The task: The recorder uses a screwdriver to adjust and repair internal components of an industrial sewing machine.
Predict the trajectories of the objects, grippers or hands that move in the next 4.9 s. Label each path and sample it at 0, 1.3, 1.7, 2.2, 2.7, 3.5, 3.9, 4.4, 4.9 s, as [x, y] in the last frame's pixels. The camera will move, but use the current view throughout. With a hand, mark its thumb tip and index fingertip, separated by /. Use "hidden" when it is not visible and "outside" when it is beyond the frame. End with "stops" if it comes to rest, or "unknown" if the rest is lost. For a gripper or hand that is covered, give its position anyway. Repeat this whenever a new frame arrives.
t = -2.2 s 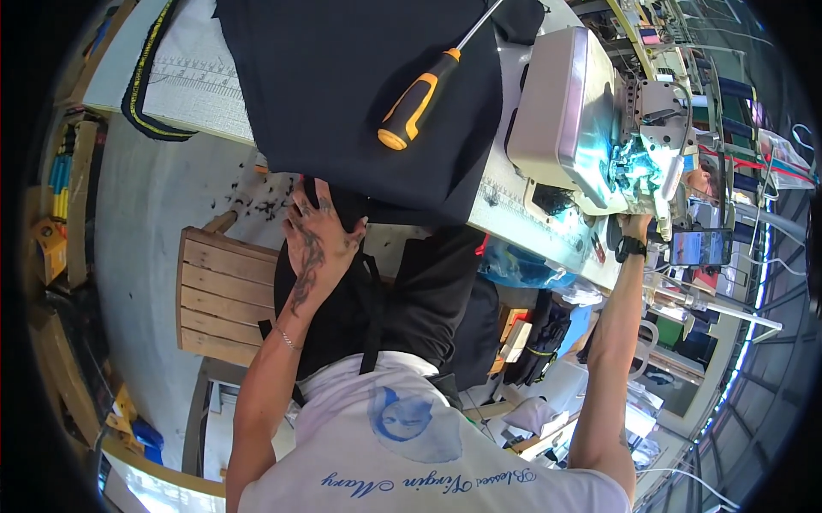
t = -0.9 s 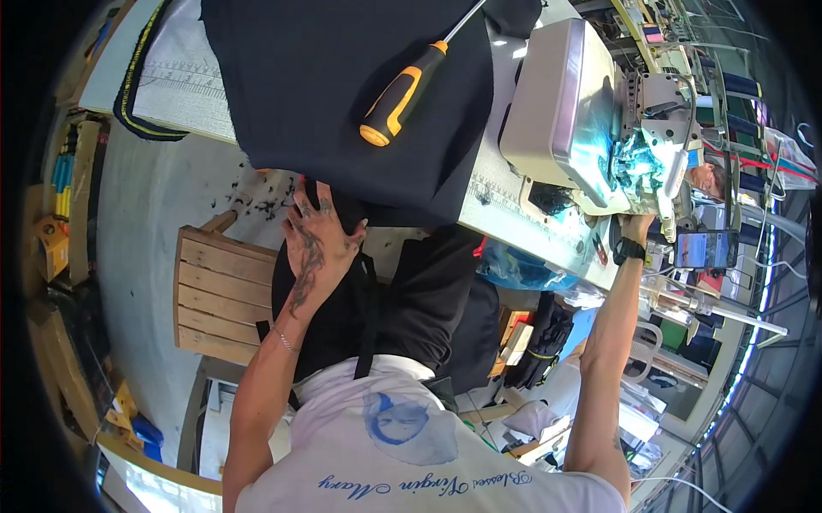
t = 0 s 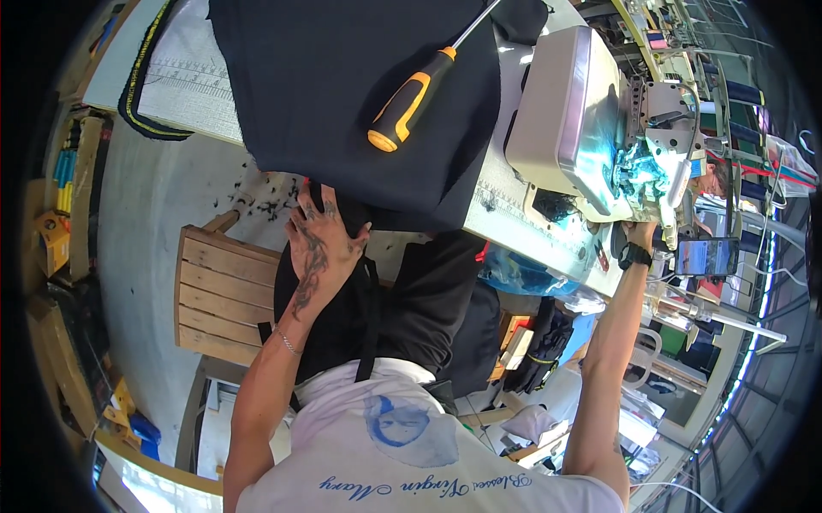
left hand: [356, 226]/[320, 178] [357, 226]/[321, 182] [356, 228]/[321, 182] [355, 227]/[319, 181] [355, 227]/[320, 181] [354, 226]/[317, 186] [471, 274]/[486, 260] [583, 189]/[602, 150] [563, 154]/[589, 130]
right hand: [646, 196]/[635, 191] [648, 199]/[640, 190] [643, 198]/[644, 187] [645, 198]/[640, 188] [644, 204]/[643, 192] [636, 201]/[632, 191] [615, 198]/[615, 193] [614, 195]/[621, 183] [639, 198]/[626, 189]

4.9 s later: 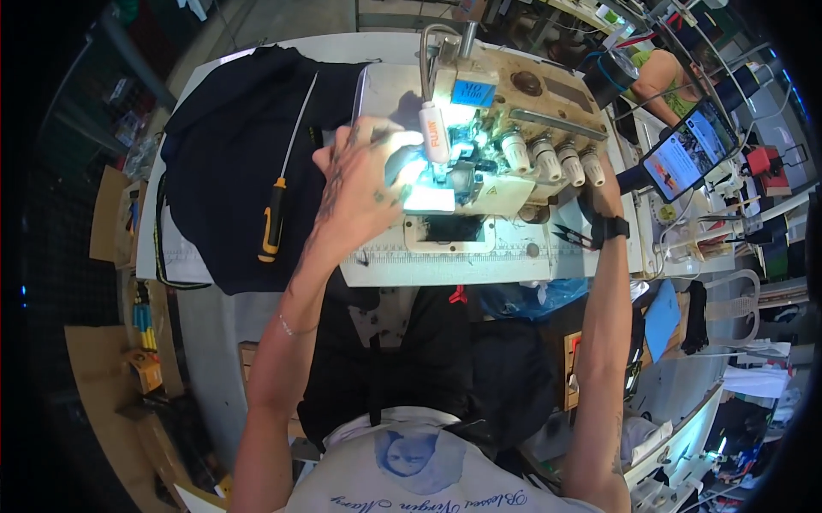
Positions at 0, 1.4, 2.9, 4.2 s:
left hand: [402, 185]/[408, 149] [418, 176]/[409, 143] [404, 161]/[401, 143] [398, 162]/[400, 138]
right hand: [588, 150]/[575, 151] [606, 160]/[594, 162] [451, 192]/[460, 185] [457, 198]/[459, 184]

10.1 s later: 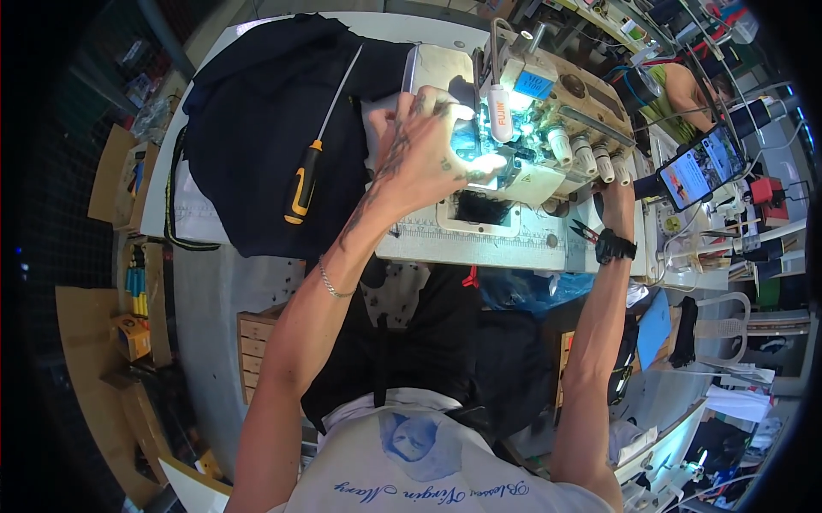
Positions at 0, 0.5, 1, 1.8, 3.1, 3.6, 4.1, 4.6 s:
left hand: [473, 162]/[457, 121] [486, 172]/[466, 118] [493, 179]/[471, 125] [477, 172]/[465, 122] [481, 172]/[471, 121] [481, 174]/[469, 120] [482, 186]/[459, 118] [481, 184]/[461, 119]

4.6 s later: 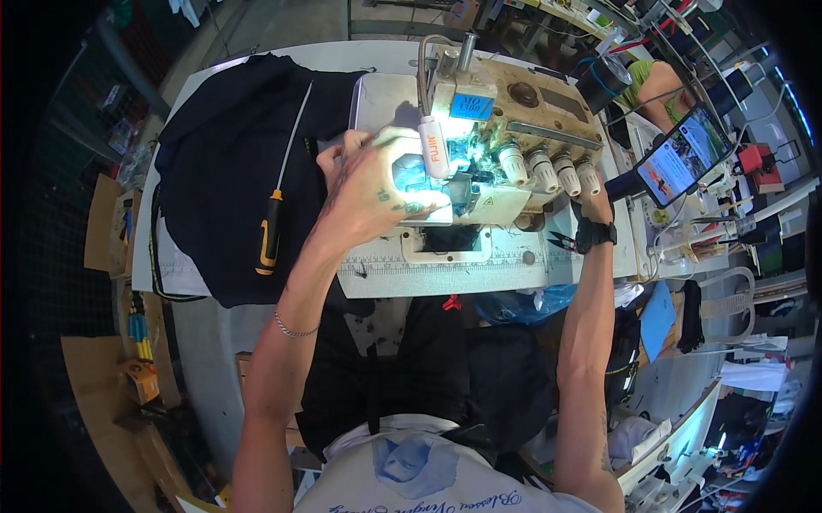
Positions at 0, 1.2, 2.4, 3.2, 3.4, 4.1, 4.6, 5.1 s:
left hand: [440, 214]/[414, 148] [424, 206]/[411, 148] [387, 164]/[386, 151] [411, 201]/[411, 151] [415, 206]/[407, 147] [452, 207]/[417, 147] [444, 202]/[418, 149] [443, 202]/[418, 147]
right hand: [576, 162]/[570, 161] [571, 170]/[571, 152] [592, 195]/[581, 190] [450, 211]/[453, 191] [449, 211]/[452, 190] [600, 167]/[579, 175] [578, 159]/[571, 163] [581, 155]/[568, 164]

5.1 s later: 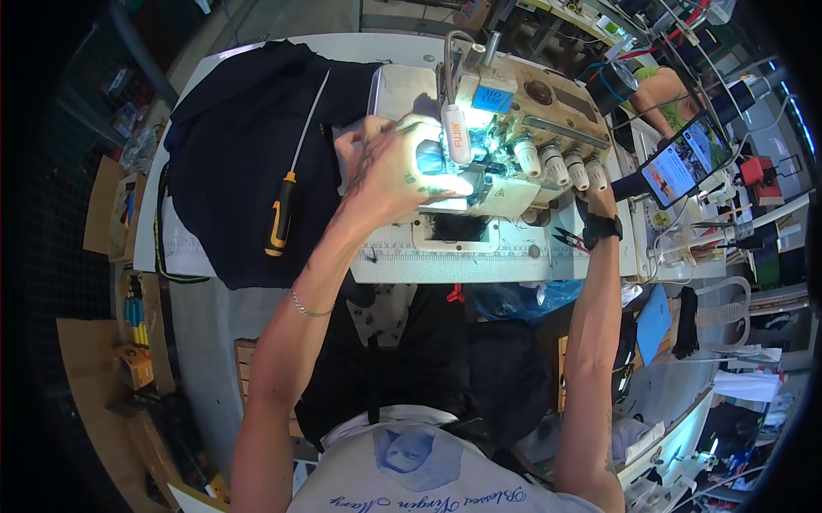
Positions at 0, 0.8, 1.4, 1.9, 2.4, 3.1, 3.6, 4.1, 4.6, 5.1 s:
left hand: [456, 191]/[435, 137] [448, 205]/[428, 131] [424, 199]/[423, 139] [410, 167]/[424, 143] [419, 158]/[421, 141] [437, 140]/[430, 128] [440, 152]/[431, 136] [443, 136]/[428, 129] [452, 144]/[430, 125] [426, 154]/[416, 144]
right hand: [587, 156]/[574, 164] [581, 160]/[570, 149] [582, 162]/[573, 148] [505, 212]/[505, 189] [469, 200]/[467, 173] [475, 177]/[487, 174] [615, 170]/[608, 167] [601, 142]/[586, 149] [596, 139]/[583, 150] [593, 139]/[579, 155]

